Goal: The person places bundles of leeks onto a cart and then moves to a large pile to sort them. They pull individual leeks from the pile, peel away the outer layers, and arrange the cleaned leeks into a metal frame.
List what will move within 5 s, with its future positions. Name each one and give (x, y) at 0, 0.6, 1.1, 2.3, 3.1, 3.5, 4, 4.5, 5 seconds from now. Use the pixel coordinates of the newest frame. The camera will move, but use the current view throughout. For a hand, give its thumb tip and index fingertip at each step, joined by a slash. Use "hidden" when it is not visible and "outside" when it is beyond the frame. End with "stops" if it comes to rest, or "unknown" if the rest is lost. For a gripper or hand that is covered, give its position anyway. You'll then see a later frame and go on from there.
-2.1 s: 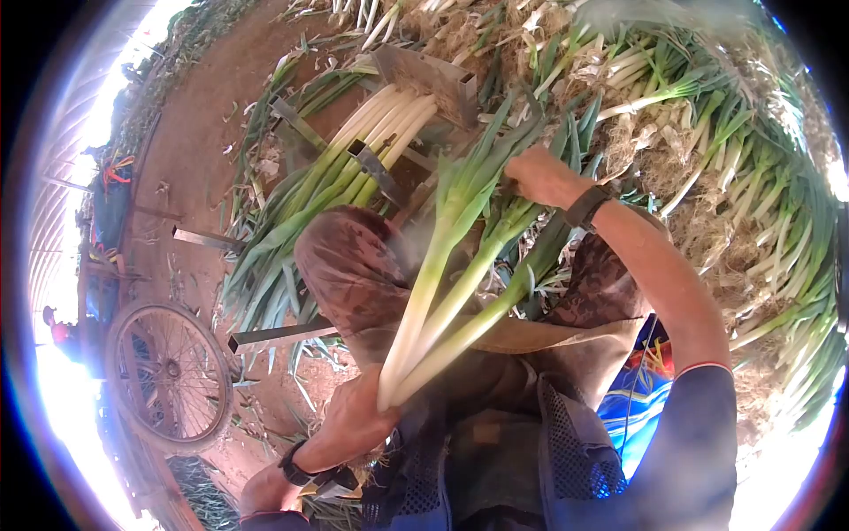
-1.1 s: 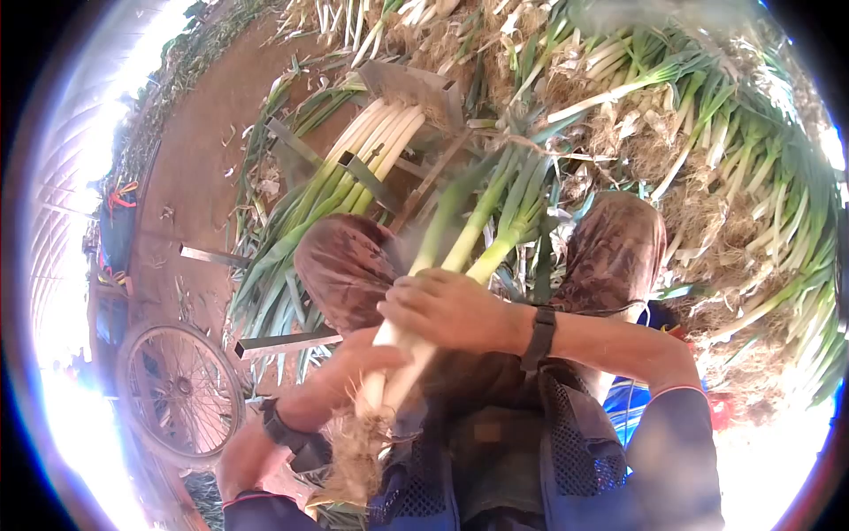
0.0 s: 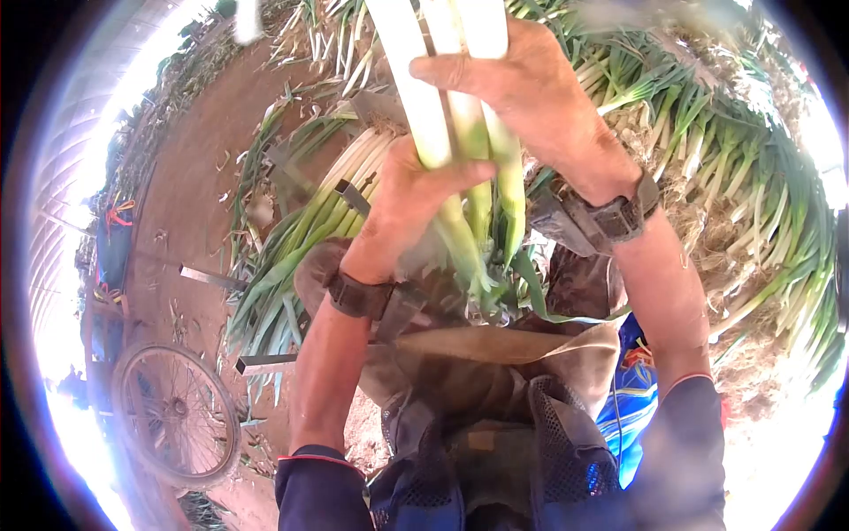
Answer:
bunch of three leeks: (464, 126) (472, 122) (477, 130) (452, 116) (329, 111) hidden (184, 297) (310, 250) (369, 223)
left hand: (488, 157)/(485, 137) (491, 197)/(502, 169) (504, 197)/(505, 139) (496, 263)/(508, 195) (399, 154)/(357, 64) unknown
right hand: (419, 50)/(414, 39) (447, 71)/(430, 62) (430, 82)/(417, 70) outside unknown

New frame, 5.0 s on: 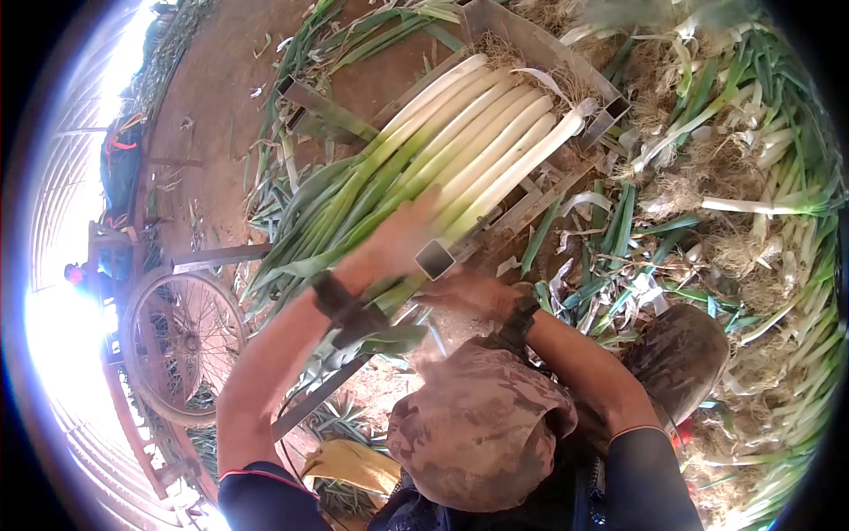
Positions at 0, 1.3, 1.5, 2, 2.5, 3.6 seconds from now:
bunch of three leeks: (451, 212) (438, 227) (440, 230) (452, 221) (433, 223) (437, 229)
left hand: (453, 251)/(436, 194) (415, 297)/(417, 247) (424, 295)/(426, 249) (419, 272)/(419, 233) (425, 273)/(420, 235) (362, 164)/(351, 152)
right hand: (426, 287)/(409, 276) (484, 206)/(468, 179) (475, 181)/(468, 176) (479, 186)/(474, 176) (463, 156)/(484, 110) (434, 179)/(439, 131)

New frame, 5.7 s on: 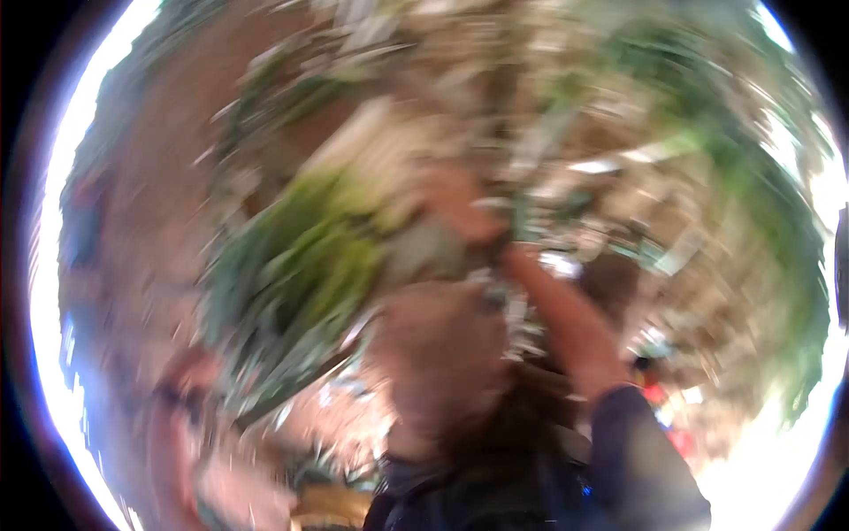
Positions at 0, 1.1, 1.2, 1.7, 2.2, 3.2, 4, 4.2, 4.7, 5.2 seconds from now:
long thick leek: hidden (754, 373) (754, 373) (760, 369) (786, 369) (718, 172) (729, 240) (724, 227) (715, 216) (713, 255)
leafy leek: hidden hidden hidden hidden hidden hidden (784, 287) (784, 287) (769, 243) (746, 287)
left hand: (233, 352)/(238, 341) (705, 368)/(711, 362) (709, 354)/(714, 350) (682, 292)/(684, 288) (694, 319)/(690, 309) (682, 194)/(673, 186) (697, 290)/(683, 269) (692, 279)/(678, 257) (682, 279)/(671, 261) (684, 319)/(676, 316)
right hand: (422, 193)/(418, 173) (678, 394)/(679, 386) (682, 396)/(680, 391) (711, 385)/(705, 385) (710, 393)/(712, 381) (648, 433)/(631, 424) (711, 343)/(718, 334) (722, 318)/(727, 310) (736, 280)/(734, 284) (640, 376)/(662, 352)

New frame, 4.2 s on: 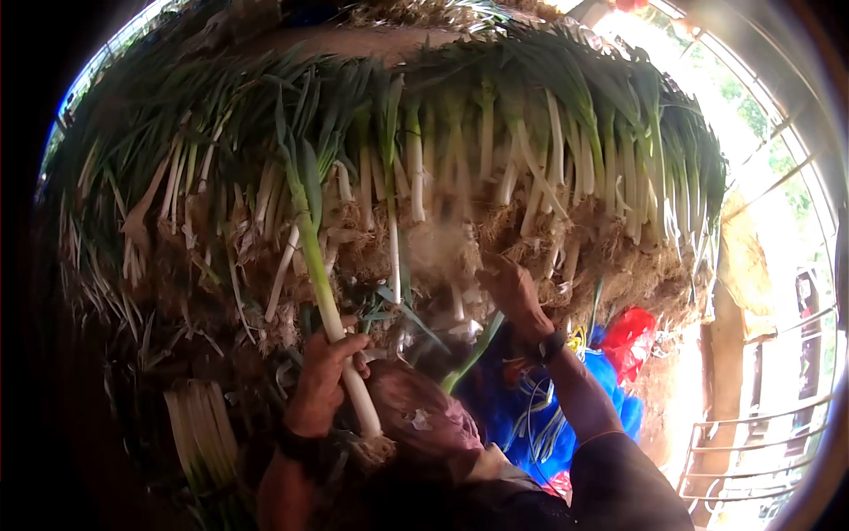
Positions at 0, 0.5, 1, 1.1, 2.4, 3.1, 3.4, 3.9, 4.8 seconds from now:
long thick leek: (320, 281) (312, 278) (347, 306) (326, 332) (258, 522) (230, 490) (238, 490) (268, 479) (230, 464)
leafy leek: (487, 139) (454, 147) (387, 304) (365, 331) outside (252, 506) (264, 509) (291, 501) (254, 479)
left hand: (365, 335)/(355, 316) (363, 342)/(356, 324) (403, 363)/(405, 357) (376, 373)/(380, 367) (275, 527)/(252, 484) (274, 496)/(235, 451) (291, 496)/(277, 456) (337, 490)/(332, 469) (294, 488)/(291, 467)
right hand: (480, 271)/(482, 254) (460, 221)/(471, 217) (419, 438)/(414, 406) (431, 439)/(418, 406) outside outside/(157, 483) (195, 514)/(158, 453) (165, 462)/(142, 337) (214, 521)/(172, 422)

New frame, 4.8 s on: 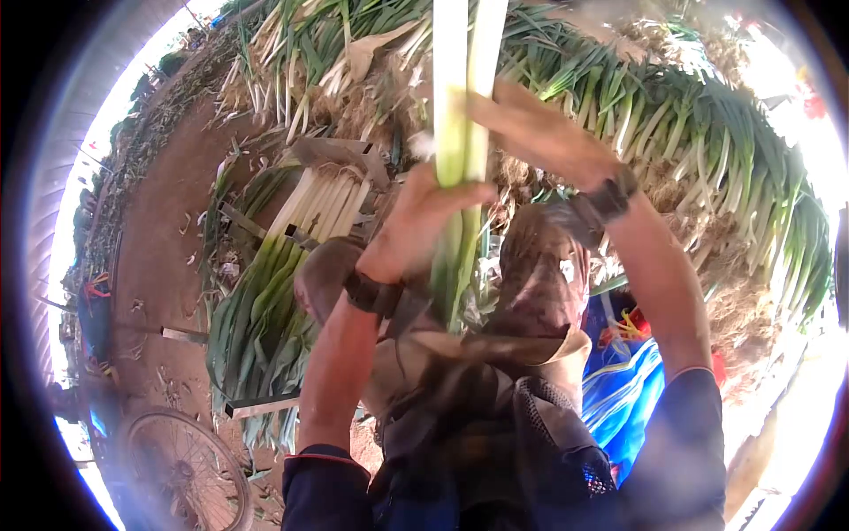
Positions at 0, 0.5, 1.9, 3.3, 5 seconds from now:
long thick leek: (451, 133) (336, 145) (226, 273) (264, 240) (269, 220)
leafy leek: (478, 139) (391, 146) (228, 263) (270, 243) (279, 224)
left hand: (484, 184)/(488, 178) (425, 172)/(417, 118) (224, 303)/(218, 297) (259, 258)/(240, 247) (235, 313)/(228, 284)
right hand: (470, 88)/(447, 72) (220, 113)/(245, 107) (323, 202)/(332, 203) (277, 206)/(291, 212) (318, 184)/(311, 178)

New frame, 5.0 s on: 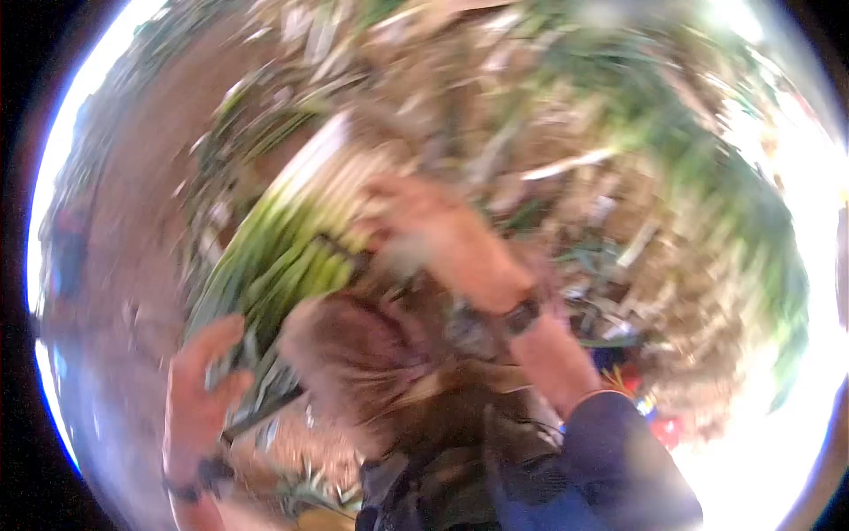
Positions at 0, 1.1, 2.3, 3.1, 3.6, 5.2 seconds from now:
pair of slender leeks: hidden (625, 140) (576, 149) (591, 153) (583, 183) (605, 222)
thick leeks with dark leaves: hidden hidden (707, 183) (714, 209) (612, 195) (616, 221)
left hand: (251, 372)/(235, 320) (507, 104)/(505, 96) (589, 189)/(583, 197) (605, 200)/(596, 202) (598, 231)/(592, 226) (615, 281)/(614, 277)
right hand: (400, 216)/(379, 189) (563, 155)/(556, 162) (658, 198)/(673, 187) (712, 238)/(699, 229) (595, 271)/(603, 242) (576, 327)/(578, 314)

